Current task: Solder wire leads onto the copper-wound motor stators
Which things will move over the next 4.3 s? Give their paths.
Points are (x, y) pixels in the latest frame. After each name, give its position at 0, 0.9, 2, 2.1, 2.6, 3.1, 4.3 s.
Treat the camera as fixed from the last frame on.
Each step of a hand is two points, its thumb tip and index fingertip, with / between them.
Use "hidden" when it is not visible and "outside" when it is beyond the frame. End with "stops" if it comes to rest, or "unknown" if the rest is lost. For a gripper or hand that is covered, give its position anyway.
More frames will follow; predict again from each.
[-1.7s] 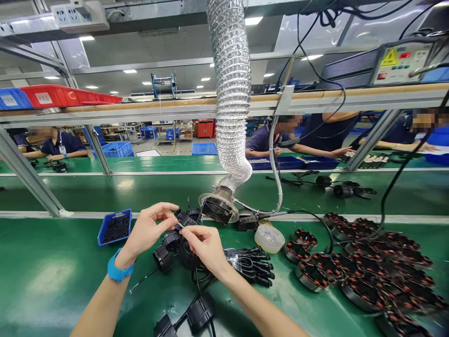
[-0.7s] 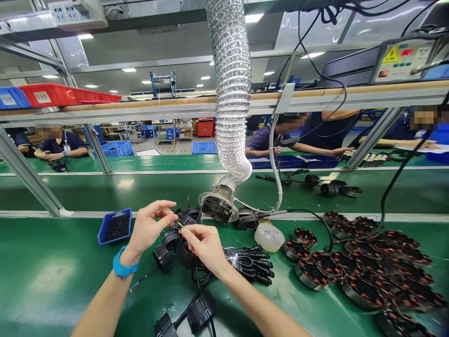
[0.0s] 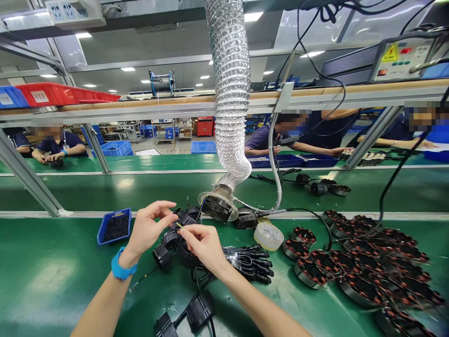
black round motor housing with wire leads: (165, 327) hidden outside outside (159, 325) hidden (175, 282)
left hand: (176, 214)/(175, 206) (181, 224)/(180, 224) (167, 251)/(175, 249) (168, 248)/(176, 241) (122, 227)/(121, 226) (119, 223)/(123, 221) (163, 231)/(165, 228)
right hand: (180, 230)/(177, 237) (178, 237)/(173, 230) outside/(151, 332) outside outside (159, 287)/(151, 289) (167, 244)/(164, 249)

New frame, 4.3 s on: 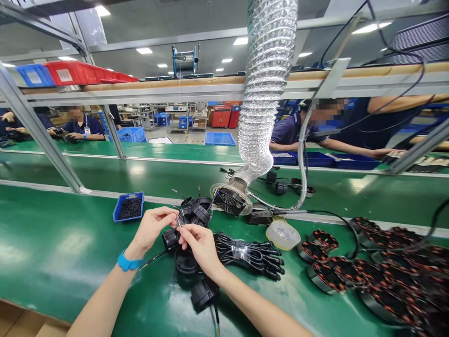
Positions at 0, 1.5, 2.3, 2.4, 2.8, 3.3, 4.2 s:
left hand: (176, 215)/(177, 213) (177, 223)/(179, 215) (176, 218)/(173, 223) (175, 219)/(172, 224) (175, 221)/(171, 227) (174, 224)/(169, 230) (176, 226)/(172, 218)

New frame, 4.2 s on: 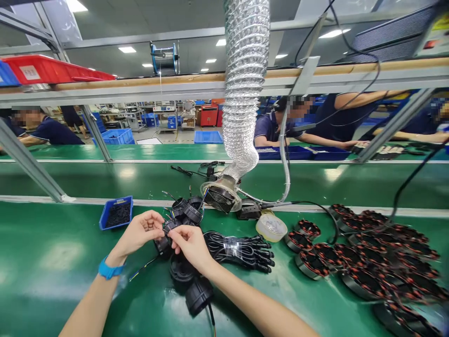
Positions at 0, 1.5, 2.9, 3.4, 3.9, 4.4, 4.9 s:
black round motor housing with wire leads: (199, 295) (199, 295) (189, 300) (171, 248) (179, 236) stops
black round motor housing with wire leads: (181, 269) (170, 274) (162, 279) stops
left hand: (165, 230)/(161, 222) (160, 237)/(164, 235) (127, 213)/(128, 212) (121, 209)/(124, 208) (122, 207)/(125, 206) stops
right hand: (168, 232)/(169, 241) (163, 255)/(161, 230) (202, 325)/(193, 326) (162, 224)/(158, 222) (176, 206)/(174, 214) stops

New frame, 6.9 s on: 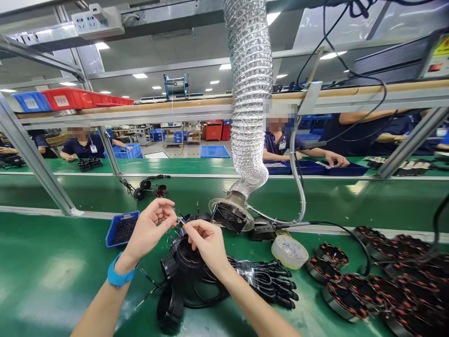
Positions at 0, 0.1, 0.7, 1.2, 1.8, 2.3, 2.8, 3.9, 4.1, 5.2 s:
left hand: (176, 216)/(173, 206) (175, 215)/(172, 205) (181, 222)/(180, 212) (177, 215)/(173, 207) (182, 221)/(179, 215) (178, 216)/(178, 205) (178, 215)/(177, 203) (182, 224)/(185, 227) (182, 225)/(186, 218) (164, 221)/(164, 199)
right hand: (185, 225)/(184, 231) (185, 226)/(183, 231) (184, 226)/(182, 232) (184, 225)/(183, 233) (183, 229)/(181, 237) (184, 231)/(183, 240) (184, 230)/(183, 239) (181, 233)/(178, 231) (183, 239)/(188, 206) (187, 237)/(183, 217)

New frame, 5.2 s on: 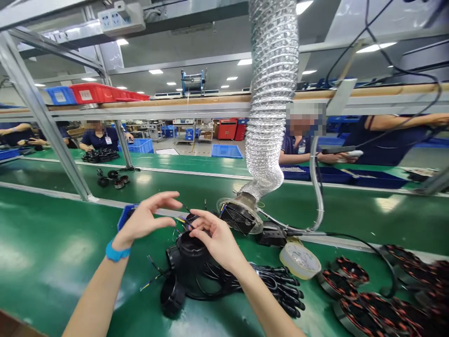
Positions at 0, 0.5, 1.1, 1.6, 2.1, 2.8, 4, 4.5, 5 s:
small blue bin of black sleeves: (127, 217) (134, 219) (196, 59) (223, 78) (229, 85) stops
bundle of black cables with housings: (267, 284) (267, 284) (267, 284) (267, 284) (267, 284) (250, 277) (119, 298) (122, 296) (132, 293)
clear plastic wrap strip: (250, 272) (250, 272) (250, 272) (250, 272) (250, 272) (250, 272) (124, 291) (128, 290) (142, 276)
left hand: (172, 213)/(174, 193) (121, 221)/(120, 232) (167, 68)/(164, 83) (204, 67)/(201, 81) (218, 76)/(209, 86) (211, 325)/(216, 321) (122, 328)/(113, 289) (120, 327)/(113, 287) (125, 301)/(127, 279)
right hand: (193, 231)/(191, 212) (201, 225)/(195, 208) (199, 229)/(190, 212) (196, 235)/(185, 215) (190, 232)/(183, 216) (236, 268)/(235, 250) (136, 293)/(142, 286) (147, 296)/(146, 306) outside

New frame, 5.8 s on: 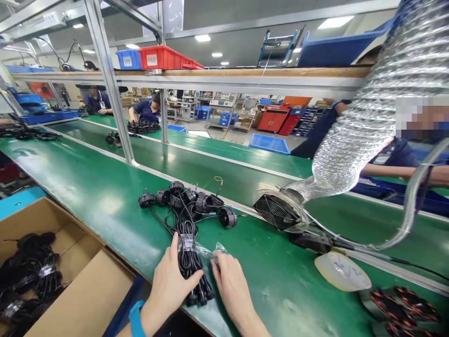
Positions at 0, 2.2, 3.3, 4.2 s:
clear plastic wrap strip: (205, 250) (185, 292) (175, 296) (220, 240)
left hand: (196, 271)/(176, 234) (167, 233)/(165, 231) (189, 240)/(180, 225) (183, 245)/(172, 225)
right hand: (216, 261)/(214, 259) (181, 329)/outside outside (200, 244)/(204, 257)

